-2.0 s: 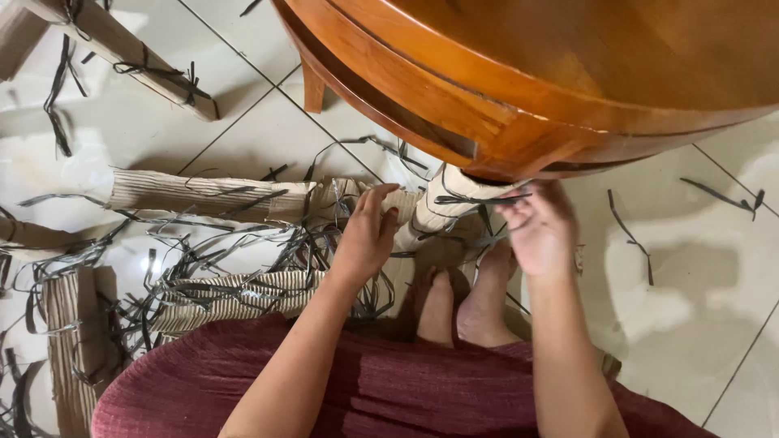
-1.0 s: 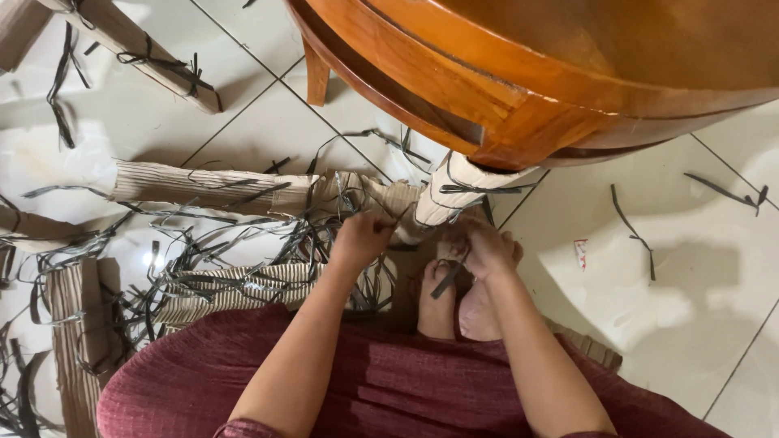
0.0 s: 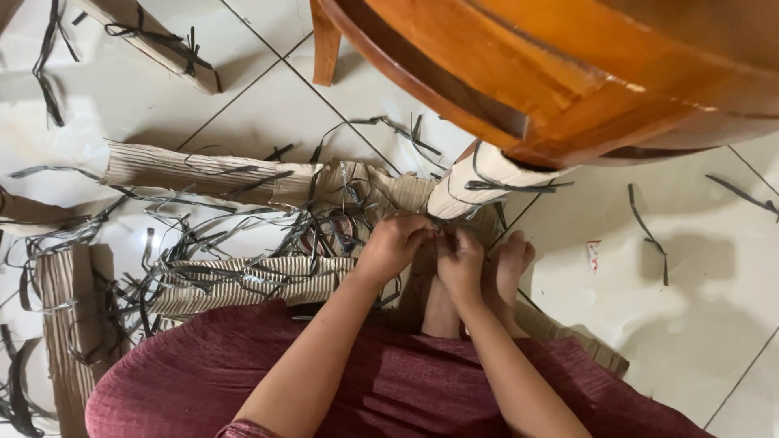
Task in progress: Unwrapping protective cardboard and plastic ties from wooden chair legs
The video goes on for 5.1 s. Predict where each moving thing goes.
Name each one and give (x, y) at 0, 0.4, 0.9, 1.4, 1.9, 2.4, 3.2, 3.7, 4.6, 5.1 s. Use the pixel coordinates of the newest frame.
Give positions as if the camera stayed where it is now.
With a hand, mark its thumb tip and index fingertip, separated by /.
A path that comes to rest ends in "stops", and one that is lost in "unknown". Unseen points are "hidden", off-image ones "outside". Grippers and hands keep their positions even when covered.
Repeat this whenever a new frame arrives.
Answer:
black plastic tie: (441, 229) (446, 210) (438, 225) (434, 223) (420, 219) (419, 235) (442, 210) (444, 213) (443, 229) (438, 215)
left hand: (432, 232)/(432, 231) (432, 222)/(446, 211) (427, 234)/(430, 231) (425, 225)/(429, 224) (411, 207)/(404, 185) (414, 229)/(414, 231) (436, 220)/(435, 224) (442, 223)/(437, 214) (441, 223)/(437, 218) (436, 225)/(432, 220)
right hand: (440, 237)/(441, 230) (431, 233)/(433, 224) (434, 237)/(439, 243) (443, 230)/(439, 222) (429, 237)/(424, 234) (421, 246)/(423, 237) (459, 210)/(456, 206) (458, 233)/(458, 228) (446, 230)/(451, 221) (447, 228)/(448, 212)

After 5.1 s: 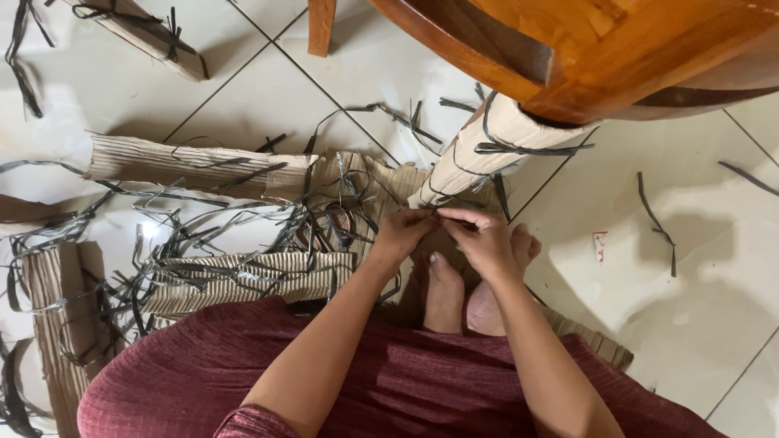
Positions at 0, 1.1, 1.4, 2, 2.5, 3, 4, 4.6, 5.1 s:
round wooden chair: (582, 49) (582, 49) (582, 49) (582, 49) (582, 49) (582, 49) outside outside outside
left hand: (437, 219)/(432, 213) (429, 220)/(432, 213) (432, 222)/(436, 212) (434, 228)/(435, 212) (420, 224)/(421, 213) (414, 218)/(420, 207) (418, 228)/(428, 214) (417, 239)/(432, 225) (424, 240)/(438, 224)
right hand: (448, 224)/(450, 207) (441, 215)/(442, 208) (440, 218)/(442, 210) (448, 213)/(448, 204) (458, 205)/(461, 194) (461, 200)/(472, 193) (499, 183)/(508, 170) (543, 223)/(577, 189) (511, 288)/(501, 227)

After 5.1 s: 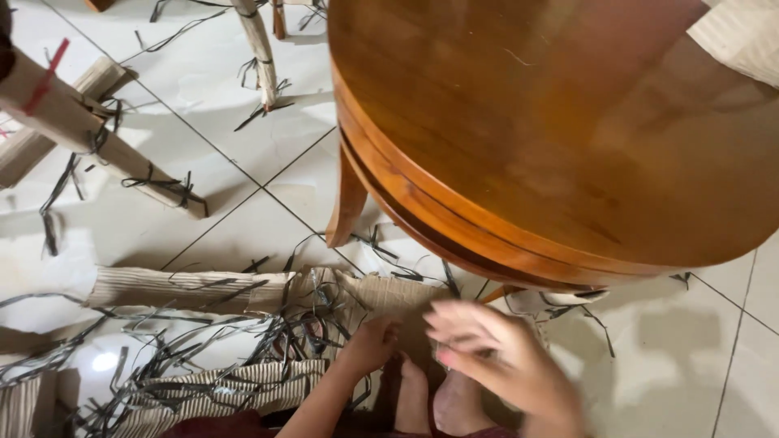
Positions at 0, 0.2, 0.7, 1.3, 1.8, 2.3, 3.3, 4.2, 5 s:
round wooden chair: (554, 140) (548, 135) (545, 137) (520, 143) (538, 109) (560, 88) (583, 123) (582, 162) (583, 153)
left hand: (390, 338)/(402, 323) (386, 339)/(399, 323) (371, 293)/(369, 271) (338, 279)/(321, 247) (346, 270)/(324, 238) (375, 311)/(346, 256) (381, 322)/(382, 304) (411, 325)/(415, 299) (396, 193)/(412, 183)
right hand: (442, 358)/(431, 312) (406, 262)/(403, 223) (437, 280)/(468, 233) (451, 305)/(478, 255) (493, 264)/(497, 242) (575, 234)/(570, 205) (631, 295)/(619, 311) (553, 331)/(552, 335) (428, 316)/(471, 288)

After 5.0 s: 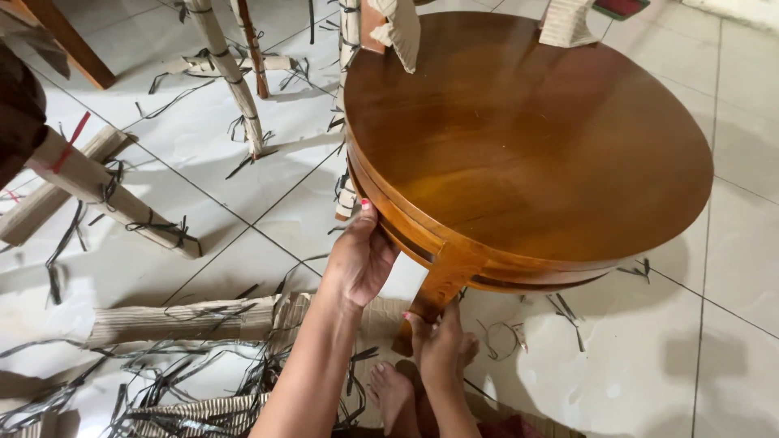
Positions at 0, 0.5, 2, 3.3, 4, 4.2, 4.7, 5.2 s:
round wooden chair: (521, 164) (474, 148) (446, 155) stops
corrugated cardboard piece: (197, 416) (197, 416) (197, 416) (269, 374) (359, 333) (365, 312) (379, 301) (389, 308)
black plastic tie: hidden hidden (343, 361) (356, 343) (464, 336) (457, 336) (440, 312) (461, 331)
left hand: (368, 208)/(381, 199) (341, 212)/(358, 209) outside/(345, 432) (372, 418)/(366, 389) (347, 398)/(349, 396) (363, 382)/(366, 345) (361, 401)/(351, 387) (385, 356)/(368, 379)
right hand: (406, 313)/(443, 288) (395, 309)/(433, 278) (352, 364)/(358, 368) (347, 354)/(349, 346) (430, 329)/(426, 320) (423, 314)/(422, 309) (412, 295)/(419, 284) (441, 339)/(466, 294)

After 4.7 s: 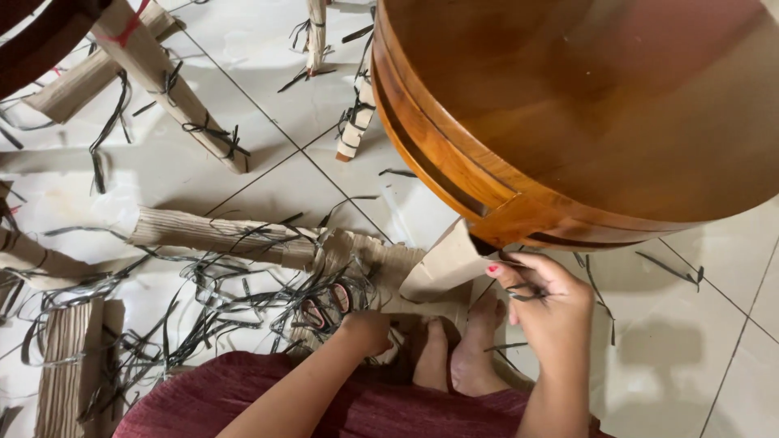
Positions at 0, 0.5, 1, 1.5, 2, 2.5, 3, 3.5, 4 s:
corrugated cardboard piece: (448, 263) (452, 271) (452, 271) (452, 271) (456, 260) (455, 253) (456, 253) (476, 246) (482, 245)
black plastic tie: (523, 290) (539, 313) (510, 341) (496, 309) (496, 267) (483, 265) (471, 262) (419, 290) (440, 288)
left hand: (391, 347)/(380, 332) (448, 320)/(427, 339) (490, 350)/(500, 346) (427, 323)/(438, 325) (458, 275)/(446, 263) (448, 240)/(447, 229) (447, 235)/(444, 230) (459, 269)/(460, 264) (484, 274)/(490, 260)
right hand: (496, 266)/(503, 256) (514, 316)/(551, 275) (498, 369)/(513, 317) (571, 326)/(573, 334) (485, 272)/(497, 255) (445, 261)/(468, 255) (442, 251)/(470, 233) (474, 256)/(501, 265) (489, 279)/(489, 273)

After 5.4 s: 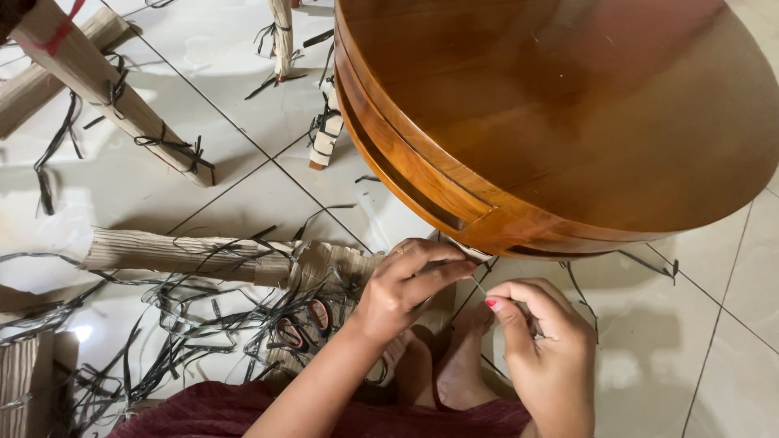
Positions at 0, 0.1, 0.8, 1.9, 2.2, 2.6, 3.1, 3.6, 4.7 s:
black plastic tie: (482, 275) (481, 275) (465, 275) (479, 279) (489, 279) (488, 276) (468, 270) (487, 269) (487, 276)
left hand: (461, 272)/(469, 265) (461, 276)/(469, 270) (451, 282)/(465, 283) (464, 283)/(464, 276) (469, 280)/(468, 276) (467, 284)/(478, 287) (461, 280)/(459, 281) (481, 285)/(480, 292) (474, 280)/(478, 275)
right hand: (501, 295)/(492, 302) (492, 295)/(487, 299) (471, 266)/(468, 263) (500, 302)/(507, 304) (526, 310)/(526, 320) (507, 289)/(519, 301) (489, 258)/(497, 272) (495, 254)/(499, 268) (519, 299)/(523, 288)

